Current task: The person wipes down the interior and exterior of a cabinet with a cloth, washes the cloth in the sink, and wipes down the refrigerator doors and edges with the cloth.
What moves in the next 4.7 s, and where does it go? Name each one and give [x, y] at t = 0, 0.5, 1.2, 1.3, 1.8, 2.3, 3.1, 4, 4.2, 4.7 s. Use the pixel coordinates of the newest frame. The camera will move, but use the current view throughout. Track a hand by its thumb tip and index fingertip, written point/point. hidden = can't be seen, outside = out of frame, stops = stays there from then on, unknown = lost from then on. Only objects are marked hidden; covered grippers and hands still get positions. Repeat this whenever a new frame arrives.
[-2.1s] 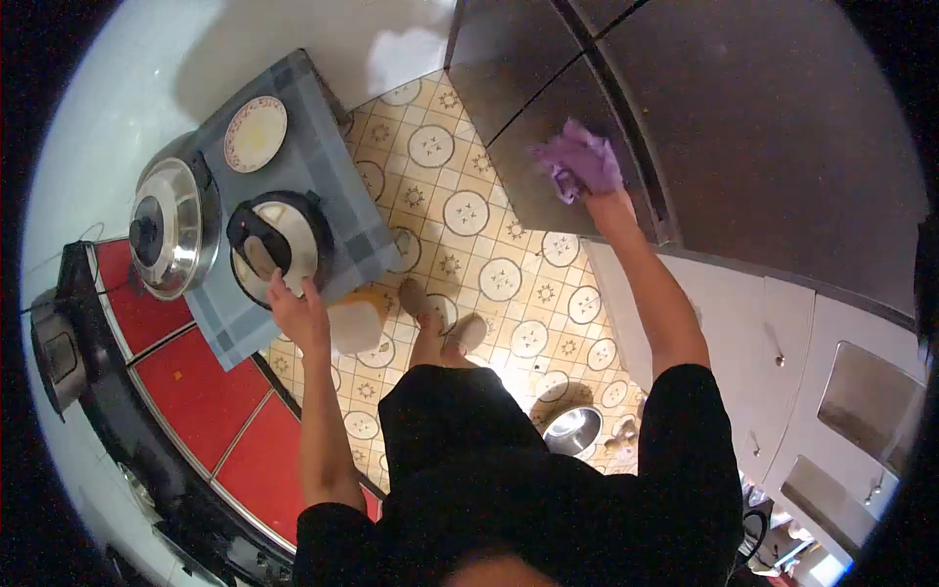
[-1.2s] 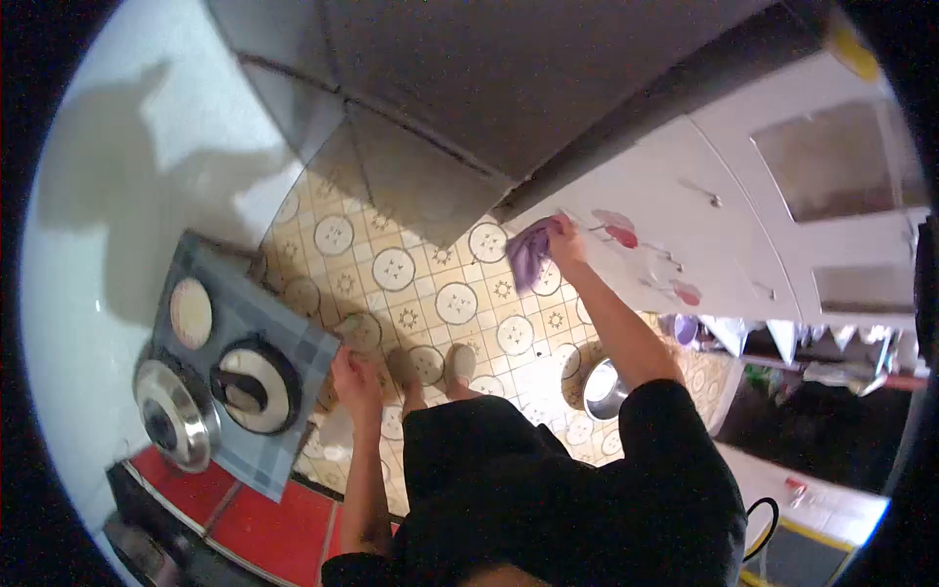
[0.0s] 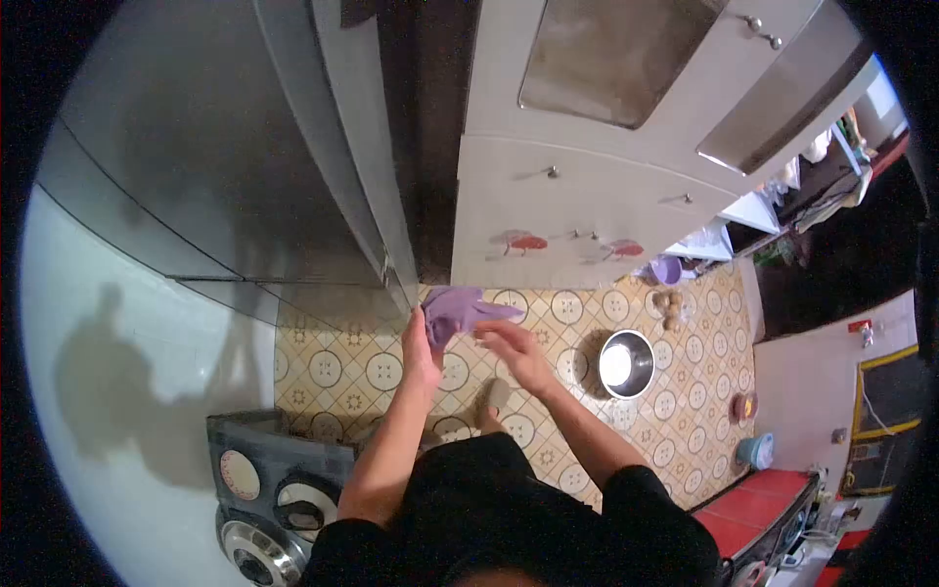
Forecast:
purple cleaning cloth: [456, 311] [508, 138] [489, 134] [453, 151] [429, 78] [398, 241] [402, 274] [456, 268] [407, 193] [414, 262]
left hand: [417, 305]/[438, 297] [552, 161]/[542, 134] [470, 116]/[456, 105] [456, 148]/[445, 139] [373, 156]/[381, 136] [352, 160]/[365, 143] [360, 160]/[345, 139] [456, 260]/[443, 257] [419, 208]/[417, 188] [417, 277]/[415, 264]
right hand: [487, 336]/[478, 328] [614, 295]/[603, 293] [594, 267]/[584, 265] [578, 258]/[566, 258] [453, 68]/[435, 55] [391, 233]/[395, 228] [396, 271]/[397, 270] [511, 293]/[496, 295] [502, 303]/[494, 304] [496, 255]/[491, 253]

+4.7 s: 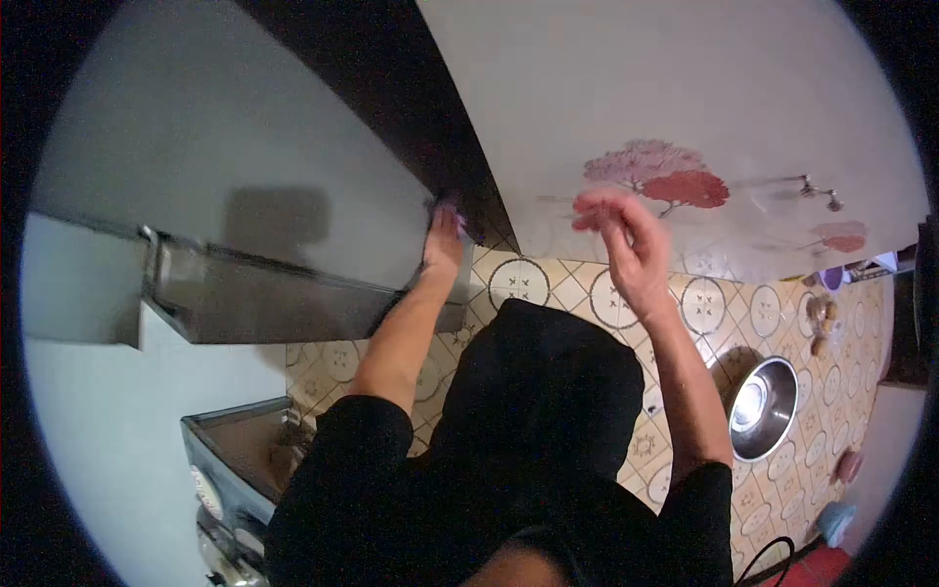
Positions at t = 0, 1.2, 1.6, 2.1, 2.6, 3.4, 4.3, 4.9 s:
purple cleaning cloth: [449, 214] hidden [465, 285] [406, 226] [448, 291] [399, 290] [254, 329] [206, 325]
dark gray lower refrigerator door: [293, 305] [293, 305] [293, 305] [293, 305] [293, 305] [293, 305] [293, 305] [208, 359]
left hand: [453, 241]/[453, 217] [474, 173]/[472, 153] [467, 305]/[467, 289] [397, 251]/[401, 224] [448, 310]/[446, 288] [409, 318]/[405, 290] [281, 332]/[251, 323] [194, 331]/[205, 309]
right hand: [602, 213]/[587, 205] [578, 149]/[548, 113] [563, 147]/[547, 110] [574, 151]/[554, 112] [579, 152]/[550, 114] [579, 153]/[548, 119] [362, 327]/[312, 320] [157, 328]/[136, 312]

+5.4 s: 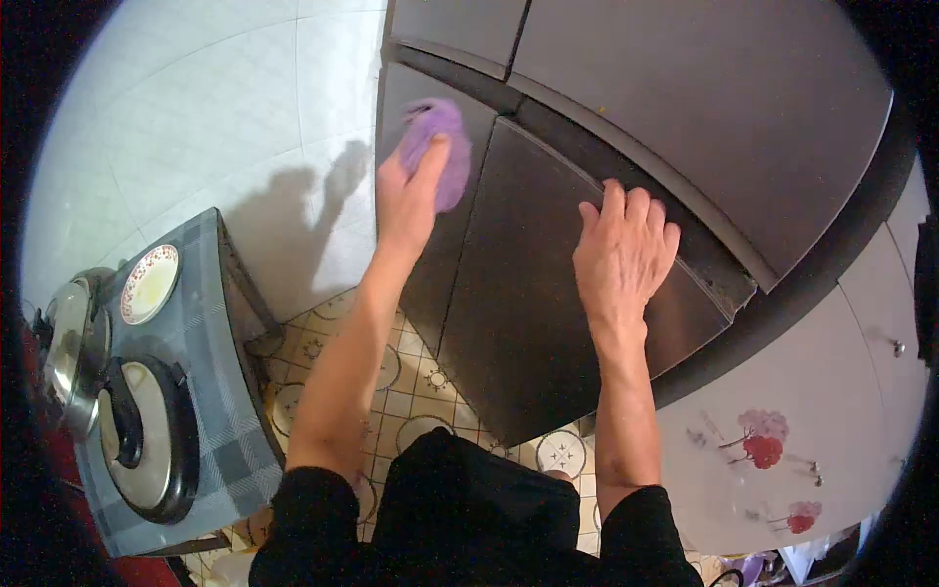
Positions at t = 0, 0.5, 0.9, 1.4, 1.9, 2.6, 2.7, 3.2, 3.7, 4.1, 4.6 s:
purple cleaning cloth: [436, 151] [446, 145] [413, 208] outside [758, 314] [830, 374] [770, 339] [652, 548] [819, 515] [700, 484] [777, 501]
dark gray lower refrigerator door: [550, 293] [543, 225] [611, 237] [611, 237] [681, 392] [692, 422] [690, 409] [699, 397] [687, 421] [693, 394] [685, 412]
left hand: [441, 138]/[448, 132] [446, 163]/[436, 137] [449, 242]/[433, 224] outside/[469, 503] [644, 497]/[611, 424] [641, 495]/[612, 460] [633, 512]/[599, 475] [623, 487]/[598, 461] [609, 457]/[583, 433] [607, 449]/[587, 444] [573, 443]/[550, 450]
right hand: [590, 208]/[613, 188] [571, 256]/[590, 211] [534, 470]/[515, 433] outside/[600, 539] [736, 356]/[753, 324] [824, 390]/[820, 360] [745, 369]/[745, 337] outside [814, 525]/[803, 506] outside [809, 480]/[788, 490]

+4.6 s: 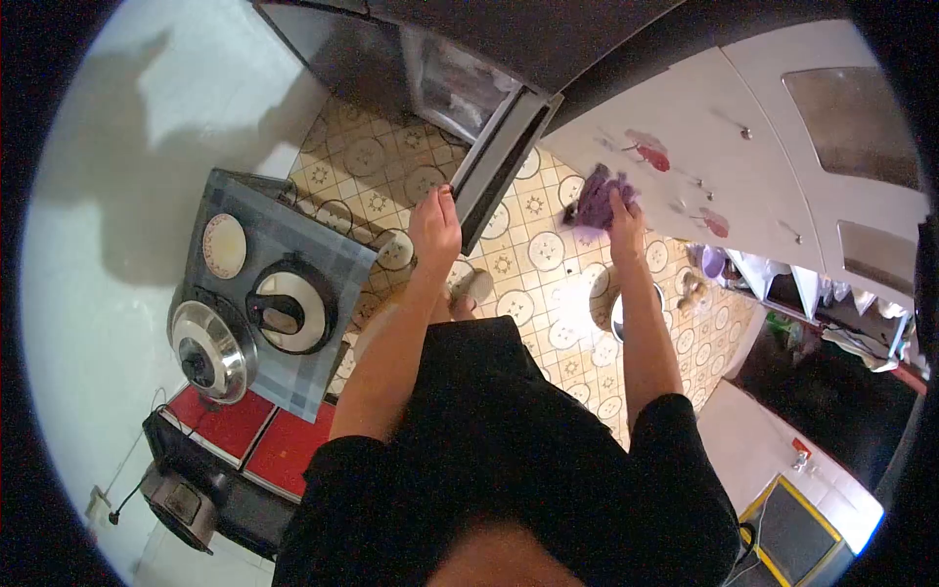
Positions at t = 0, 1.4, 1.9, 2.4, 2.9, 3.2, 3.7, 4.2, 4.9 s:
purple cleaning cloth: [597, 201] [565, 95] [580, 122] [563, 93] [564, 94] [578, 111] [529, 167] [548, 139] [574, 156]
left hand: [447, 194]/[446, 195] [454, 201]/[452, 192] [459, 203]/[455, 194] [467, 204]/[465, 195] [462, 204]/[460, 199] [461, 200]/[458, 194] [453, 196]/[447, 190] [465, 203]/[460, 197] [449, 195]/[446, 193]
right hand: [614, 195]/[611, 197] [550, 101]/[559, 94] [576, 123]/[573, 114] [546, 96]/[555, 95] [557, 94]/[561, 96] [580, 98]/[572, 95] [525, 164]/[537, 156] [537, 142]/[544, 140] [563, 170]/[562, 171]

